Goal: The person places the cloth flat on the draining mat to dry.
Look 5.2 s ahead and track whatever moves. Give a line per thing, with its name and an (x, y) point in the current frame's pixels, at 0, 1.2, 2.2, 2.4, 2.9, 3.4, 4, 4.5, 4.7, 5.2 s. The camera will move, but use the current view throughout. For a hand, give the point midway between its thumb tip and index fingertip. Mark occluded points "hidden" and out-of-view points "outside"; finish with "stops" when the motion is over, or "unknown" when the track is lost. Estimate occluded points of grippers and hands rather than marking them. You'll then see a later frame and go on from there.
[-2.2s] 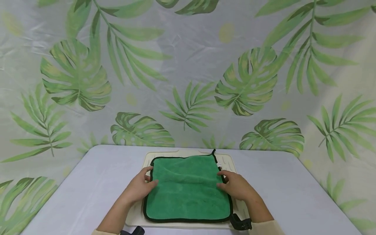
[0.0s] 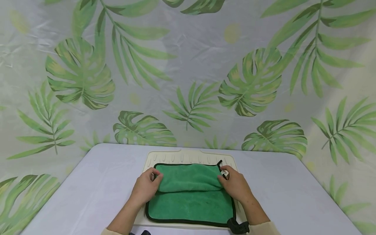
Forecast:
left hand: (166, 174) (162, 174) (166, 157) (165, 156) (163, 169) (159, 185) (159, 188) (157, 190) (162, 185) (173, 191)
right hand: (221, 171) (222, 174) (221, 163) (220, 162) (219, 169) (225, 189) (227, 192) (227, 190) (216, 187) (214, 205)

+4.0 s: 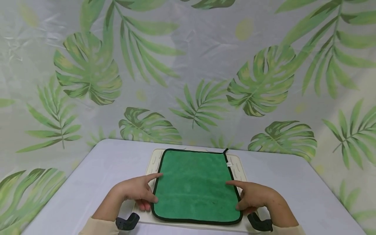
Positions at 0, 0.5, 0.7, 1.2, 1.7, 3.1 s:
left hand: (164, 186) (162, 188) (167, 183) (177, 190) (171, 194) (165, 197)
right hand: (233, 194) (233, 191) (222, 188) (219, 206) (213, 203) (230, 201)

